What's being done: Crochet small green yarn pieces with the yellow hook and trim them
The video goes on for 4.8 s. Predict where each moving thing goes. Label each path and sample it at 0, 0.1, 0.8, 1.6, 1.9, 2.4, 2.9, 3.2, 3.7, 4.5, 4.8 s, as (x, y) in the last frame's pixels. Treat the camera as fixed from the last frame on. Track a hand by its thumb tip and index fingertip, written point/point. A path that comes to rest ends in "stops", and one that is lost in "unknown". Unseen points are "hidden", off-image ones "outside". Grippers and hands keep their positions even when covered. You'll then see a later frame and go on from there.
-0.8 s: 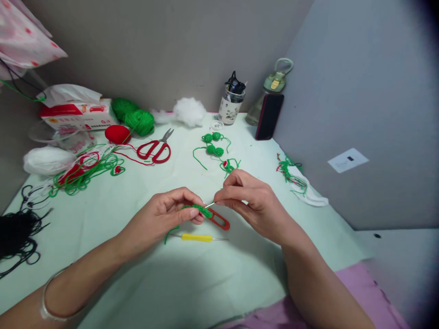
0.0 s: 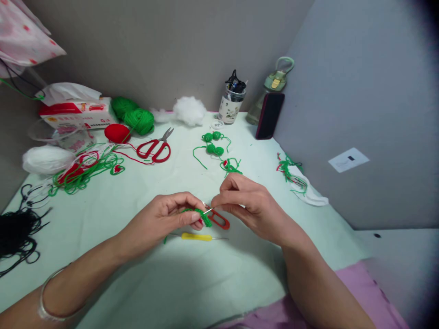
small green crochet piece: (204, 218) (204, 218) (195, 212) (202, 210) (202, 211) (201, 214) (201, 211) (201, 213) (199, 213) (199, 214) (200, 209)
metal yarn needle: (209, 210) (207, 211) (209, 207) (210, 202) (210, 202) (207, 207) (206, 202) (205, 205) hidden hidden (238, 179)
left hand: (202, 213)/(205, 213) (202, 213)/(206, 213) (202, 207)/(196, 207) (202, 211)/(203, 206) (199, 208)/(202, 207) (198, 209)/(203, 212) (199, 206)/(200, 207) (199, 208)/(199, 209) (200, 204)/(195, 210) (203, 209)/(198, 212) (203, 206)/(200, 203)
right hand: (219, 204)/(212, 210) (216, 206)/(209, 211) (204, 211)/(198, 213) (221, 196)/(216, 201) (222, 196)/(214, 201) (216, 203)/(209, 208) (210, 200)/(206, 201) (209, 205)/(203, 207) (206, 210)/(194, 212) (235, 188)/(233, 196) (243, 174)/(240, 178)

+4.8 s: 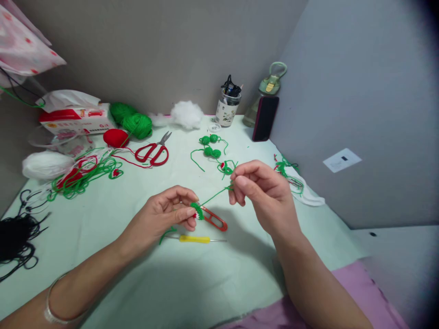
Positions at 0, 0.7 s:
metal yarn needle: (232, 181) (204, 202)
right hand: (236, 175)/(233, 179) (218, 195)/(210, 203)

